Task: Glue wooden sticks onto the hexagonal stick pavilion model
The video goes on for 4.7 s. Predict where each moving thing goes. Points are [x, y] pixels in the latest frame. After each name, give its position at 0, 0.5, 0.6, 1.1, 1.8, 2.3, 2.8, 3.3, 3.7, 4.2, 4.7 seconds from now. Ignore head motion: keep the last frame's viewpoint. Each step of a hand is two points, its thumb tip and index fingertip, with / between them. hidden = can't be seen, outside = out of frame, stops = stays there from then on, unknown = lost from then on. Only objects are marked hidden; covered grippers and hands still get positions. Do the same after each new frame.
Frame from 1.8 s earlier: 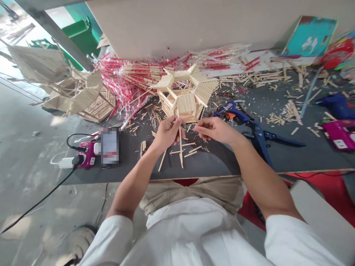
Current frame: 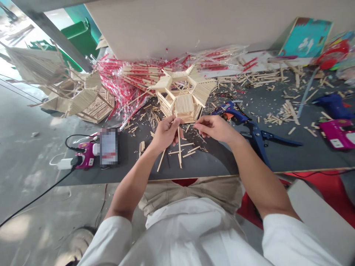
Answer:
left hand: [184, 117]/[183, 124] [184, 115]/[181, 121] [184, 114]/[180, 120] [178, 114]/[180, 119] [177, 116]/[181, 127] [177, 115]/[181, 124] [177, 114]/[182, 125] [177, 115]/[181, 127] [178, 116]/[182, 127] [179, 115]/[184, 123] [175, 134]/[173, 138]
right hand: [194, 126]/[196, 129] [202, 113]/[205, 111] [203, 113]/[209, 104] [201, 117]/[202, 106] [201, 118]/[201, 106] [202, 118]/[201, 106] [201, 118]/[201, 106] [202, 118]/[201, 106] [201, 118]/[201, 106] [202, 118]/[201, 106] [221, 112]/[217, 106]

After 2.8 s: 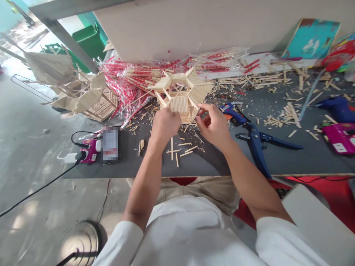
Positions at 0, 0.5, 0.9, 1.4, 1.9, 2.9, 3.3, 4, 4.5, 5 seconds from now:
long wooden stick: [172, 141] [173, 141] [173, 140] [173, 140] hidden hidden hidden [186, 126] [187, 126] [186, 123]
blue cutting pliers: [257, 140] [257, 140] [257, 140] [257, 140] [257, 140] [257, 140] [257, 140] [257, 140] [261, 146] [213, 148]
left hand: [175, 114]/[179, 124] [175, 115]/[178, 127] [176, 116]/[179, 126] [177, 115]/[181, 122] [172, 133]/[170, 137] [179, 136]/[179, 138] [180, 135]/[179, 136] [177, 130]/[179, 130] [178, 130]/[179, 130] [179, 128]/[179, 127]
right hand: [197, 118]/[198, 106] [198, 118]/[197, 107] [197, 118]/[197, 107] [198, 118]/[197, 106] [215, 112]/[212, 106] [185, 131]/[186, 138] [184, 132]/[185, 138] [196, 128]/[195, 130] [255, 154]/[269, 139] [217, 153]/[216, 159]

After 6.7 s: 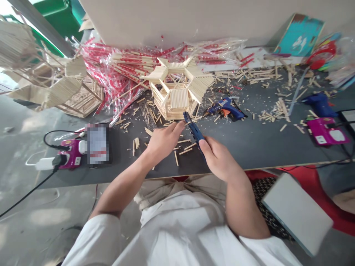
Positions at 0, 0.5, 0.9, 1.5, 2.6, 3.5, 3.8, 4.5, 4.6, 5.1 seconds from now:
blue cutting pliers: [197, 134] [198, 135] [196, 135] [195, 133] [192, 133] [200, 153] [204, 151] [201, 150] stops
left hand: [179, 131]/[183, 124] [178, 132]/[183, 124] [176, 133]/[183, 124] [177, 132]/[182, 123] [181, 128]/[181, 123] [178, 134]/[180, 133] [181, 136]/[180, 134] [183, 132]/[182, 124] [187, 133]/[185, 122] [187, 134]/[183, 122]
right hand: [200, 139]/[195, 143] [201, 139]/[195, 143] [199, 139]/[195, 144] [197, 139]/[198, 150] [195, 140]/[196, 147] [200, 162]/[208, 147] [205, 158]/[212, 141] [200, 127]/[200, 129] [191, 128]/[191, 131] [185, 126]/[186, 132]

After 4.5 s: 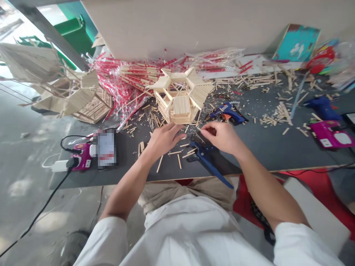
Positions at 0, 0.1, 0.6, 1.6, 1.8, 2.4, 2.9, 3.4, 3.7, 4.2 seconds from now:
blue hot glue gun with orange trigger: [229, 112] [229, 112] [229, 112] [228, 111] [235, 104] [199, 68] [183, 81] [186, 81] stops
short wooden stick piece: hidden hidden [189, 128] [166, 116] [162, 104] [155, 97] [160, 100] [160, 96] stops
left hand: [186, 136]/[184, 128] [189, 137]/[187, 127] [189, 137]/[185, 127] [164, 125]/[164, 111] [162, 116]/[161, 100] [157, 108]/[153, 95] [162, 109]/[160, 97] [161, 104]/[159, 92] [161, 103]/[159, 91] [162, 104]/[160, 94]
right hand: [202, 131]/[202, 133] [193, 132]/[193, 134] [187, 130]/[189, 136] [224, 117]/[233, 112] [231, 113]/[241, 107] [204, 84]/[203, 73] [188, 94]/[186, 87] [192, 93]/[191, 87] [192, 92]/[191, 86] [189, 93]/[189, 86]

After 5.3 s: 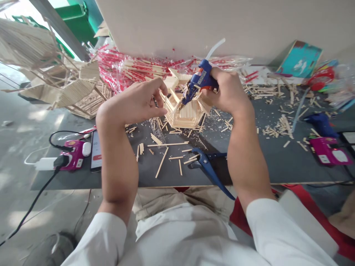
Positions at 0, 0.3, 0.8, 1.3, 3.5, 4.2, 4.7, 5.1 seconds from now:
blue hot glue gun with orange trigger: [201, 79] [203, 76] [203, 75] [206, 73] [244, 105] stops
short wooden stick piece: [167, 103] [165, 98] [158, 99] [160, 104] [172, 105] [179, 103] [181, 104] [182, 108]
left hand: [166, 114]/[168, 98] [168, 110]/[168, 93] [160, 112]/[160, 95] [161, 116]/[163, 100] [170, 114]/[173, 99] [180, 117]/[181, 96] [189, 110]/[180, 94] [189, 91]/[186, 92]
right hand: [201, 91]/[201, 84] [206, 90]/[204, 82] [207, 89]/[204, 81] [207, 86]/[205, 79] unknown

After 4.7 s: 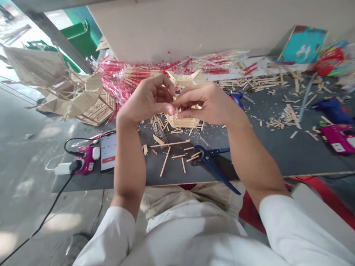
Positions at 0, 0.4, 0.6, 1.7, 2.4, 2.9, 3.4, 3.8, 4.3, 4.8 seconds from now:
left hand: [182, 109]/[174, 96] [182, 91]/[181, 93] [181, 91]/[179, 93] [170, 104]/[169, 104] [174, 107]/[171, 107] [176, 123]/[174, 109] [175, 123]/[174, 112] [174, 120]/[173, 112] [174, 117]/[174, 111] [174, 117]/[172, 112]
right hand: [176, 116]/[172, 111] [178, 115]/[175, 111] [177, 115]/[176, 92] [178, 118]/[177, 109] [181, 102]/[179, 101] [177, 102]/[177, 97] [178, 101]/[178, 96] [177, 102]/[178, 100] [174, 101]/[179, 99] [180, 105]/[179, 103]

